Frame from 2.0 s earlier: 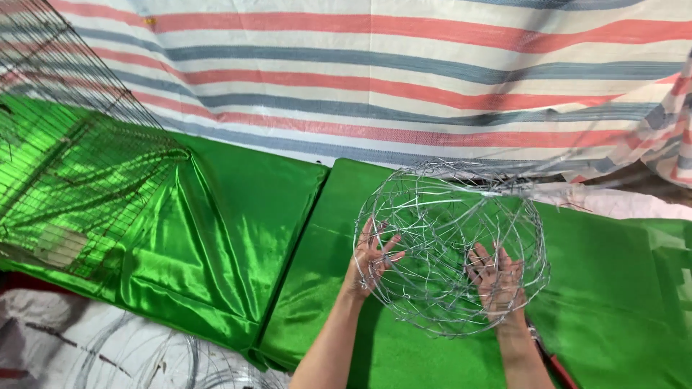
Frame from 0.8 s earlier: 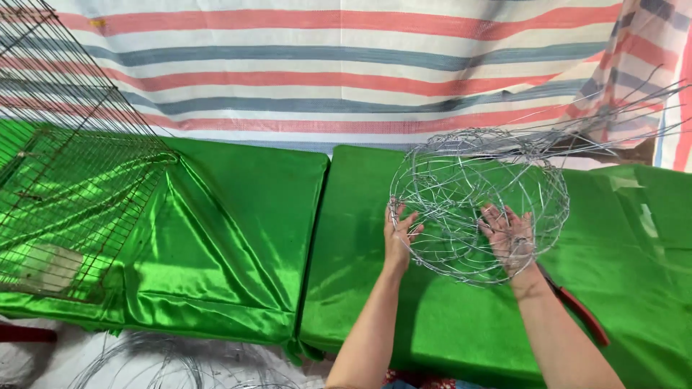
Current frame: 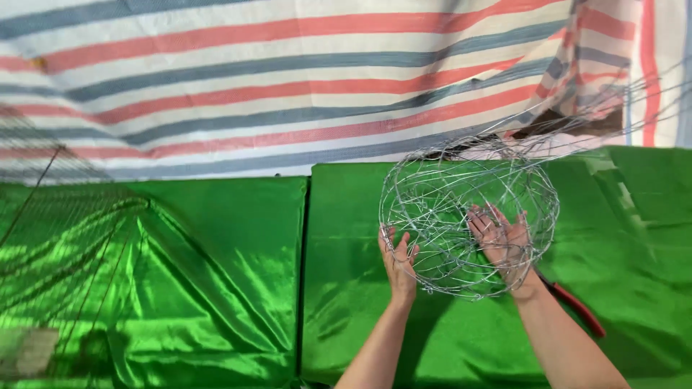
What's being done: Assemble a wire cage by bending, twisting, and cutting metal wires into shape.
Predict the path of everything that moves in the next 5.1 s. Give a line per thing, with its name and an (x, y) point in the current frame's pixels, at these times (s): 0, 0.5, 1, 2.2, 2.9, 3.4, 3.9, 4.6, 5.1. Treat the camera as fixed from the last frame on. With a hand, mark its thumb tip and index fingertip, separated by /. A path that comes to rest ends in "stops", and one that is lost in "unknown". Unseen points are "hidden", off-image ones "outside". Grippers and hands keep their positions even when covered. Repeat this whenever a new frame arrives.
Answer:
round silver wire cage: (469, 219) (483, 221) (477, 222) (476, 221) (486, 222) (484, 225) (446, 211) (393, 160) (387, 176)
left hand: (404, 243)/(384, 230) (440, 265)/(394, 240) (469, 282)/(399, 252) (475, 285)/(406, 254) (479, 286)/(412, 257) (470, 285)/(406, 260) (412, 255)/(370, 229) (350, 197)/(329, 181) (342, 214)/(321, 195)
right hand: (525, 211)/(493, 207) (519, 208)/(477, 200) (503, 197)/(462, 193) (490, 188)/(459, 184) (490, 183)/(460, 180) (489, 183)/(459, 181) (486, 185)/(458, 179) (468, 167)/(457, 158) (461, 176)/(453, 166)

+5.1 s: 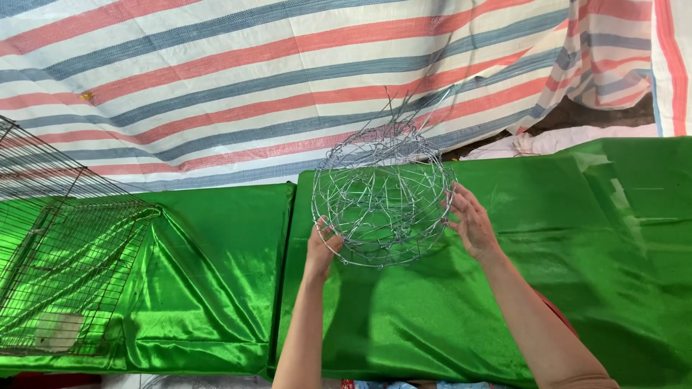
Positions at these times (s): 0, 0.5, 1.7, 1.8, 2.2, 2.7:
round silver wire cage: (383, 197) (381, 199) (409, 203) (413, 204) (412, 202) (400, 203)
left hand: (340, 237)/(321, 217) (307, 223)/(307, 212) (337, 279)/(324, 257) (335, 274)/(322, 254) (329, 251)/(329, 236) (326, 234)/(331, 222)
right hand: (458, 196)/(453, 184) (456, 193)/(445, 180) (492, 173)/(473, 169) (496, 175)/(474, 172) (492, 176)/(469, 174) (485, 183)/(469, 176)

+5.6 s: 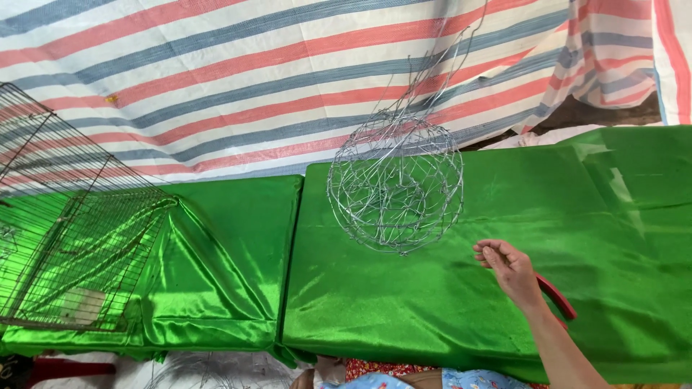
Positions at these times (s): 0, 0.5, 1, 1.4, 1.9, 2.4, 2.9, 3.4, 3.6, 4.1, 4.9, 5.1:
long thin wire strand: hidden hidden (354, 370) (440, 339) (456, 313) (458, 310) (448, 273) (425, 278) (419, 283) (418, 285) (404, 278) (403, 277)
right hand: (485, 249)/(479, 244) (470, 259)/(462, 253) (459, 266)/(449, 261) (431, 317)/(407, 299) (449, 315)/(439, 322) (471, 308)/(455, 302) (450, 258)/(434, 249) (419, 246)/(409, 245) (417, 245)/(409, 244) (417, 244)/(407, 241) (409, 238)/(403, 239) (406, 243)/(402, 243)

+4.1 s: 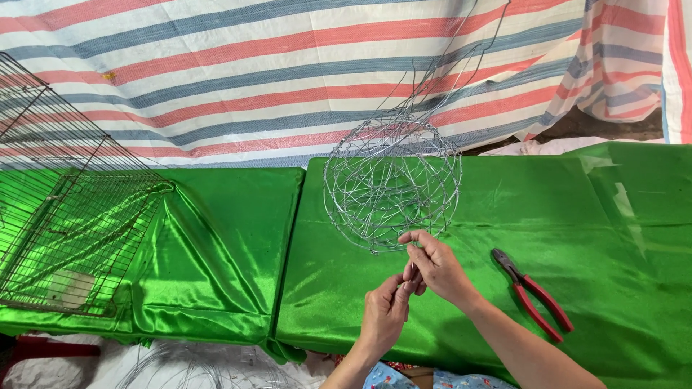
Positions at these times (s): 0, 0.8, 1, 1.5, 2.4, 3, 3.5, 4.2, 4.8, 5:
long thin wire strand: (407, 290) (393, 282) (392, 280) (387, 266) (388, 262) (395, 250) (397, 241) (391, 283) (396, 280) (397, 278)
left hand: (411, 284)/(419, 285) (404, 269)/(411, 275) (399, 269)/(405, 272) (395, 269)/(392, 259) (396, 273)/(389, 251) (399, 247)/(405, 259) (404, 240)/(405, 251) (397, 283)/(409, 285) (399, 280)/(411, 281) (399, 279)/(411, 279)
right hand: (408, 248)/(398, 245) (401, 242)/(395, 242) (398, 247)/(393, 247) (405, 200)/(401, 189) (397, 187)/(399, 195) (401, 176)/(404, 174) (389, 190)/(395, 193) (390, 174)/(397, 183) (389, 175)/(390, 181) (394, 180)/(391, 186)

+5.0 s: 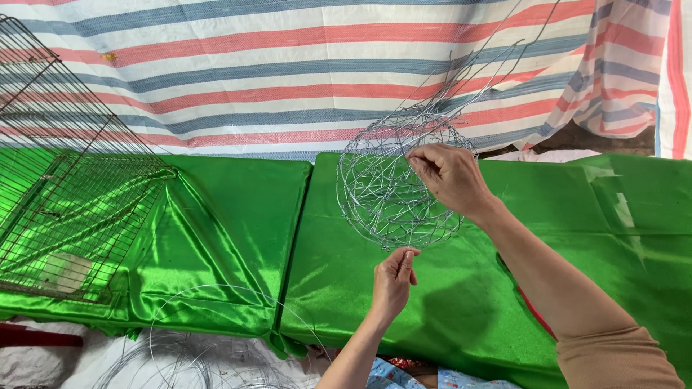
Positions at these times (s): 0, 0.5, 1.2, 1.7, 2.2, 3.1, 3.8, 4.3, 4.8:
round silver wire cage: (405, 178) (405, 178) (405, 178) (405, 178) (405, 178) (411, 186) (413, 202) (423, 196) (427, 192)
long thin wire strand: (410, 251) (409, 252) (412, 246) (404, 271) (406, 250) (405, 250) (421, 246) (429, 251) (425, 258)
left hand: (409, 254)/(421, 256) (410, 255)/(421, 254) (413, 249)/(421, 247) (406, 274)/(414, 276) (406, 252)/(412, 258) (407, 248)/(415, 253) (426, 251)/(432, 250) (429, 263)/(440, 249) (423, 263)/(435, 263)
right hand: (415, 157)/(411, 163) (410, 179)/(402, 165) (411, 178)/(413, 166) (426, 155)/(431, 158) (420, 177)/(427, 180) (422, 172)/(426, 171) (433, 156)/(437, 163) (451, 125)/(453, 136) (454, 120)/(455, 132)

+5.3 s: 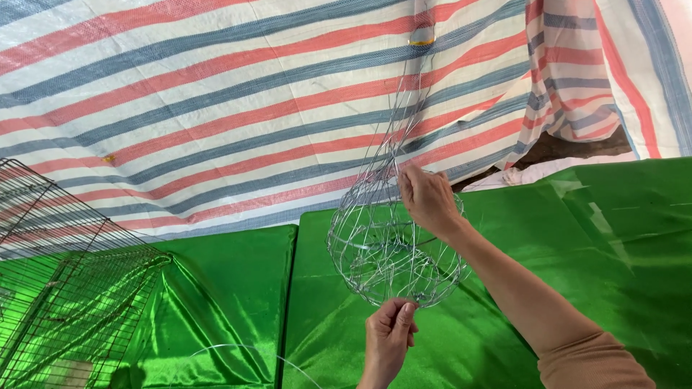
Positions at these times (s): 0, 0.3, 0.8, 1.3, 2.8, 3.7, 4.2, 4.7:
round silver wire cage: (397, 238) (400, 232) (401, 236) (405, 239) (402, 228) (385, 227) (386, 226) (390, 223)
long thin wire strand: (410, 304) (412, 304) (429, 313) (430, 310) (398, 302) (396, 293) stops
left hand: (410, 309)/(418, 309) (413, 310)/(421, 312) (433, 318)/(442, 318) (432, 315)/(438, 316) (404, 305)/(401, 290) (398, 294)/(404, 303) (396, 293)/(402, 300) (400, 289)/(407, 293)
right hand: (401, 181)/(403, 186) (409, 165)/(413, 176) (404, 171)/(409, 176) (405, 171)/(410, 183) (414, 146)/(418, 162) (388, 241)/(391, 230) (403, 278)/(407, 270) (402, 276)/(409, 279)

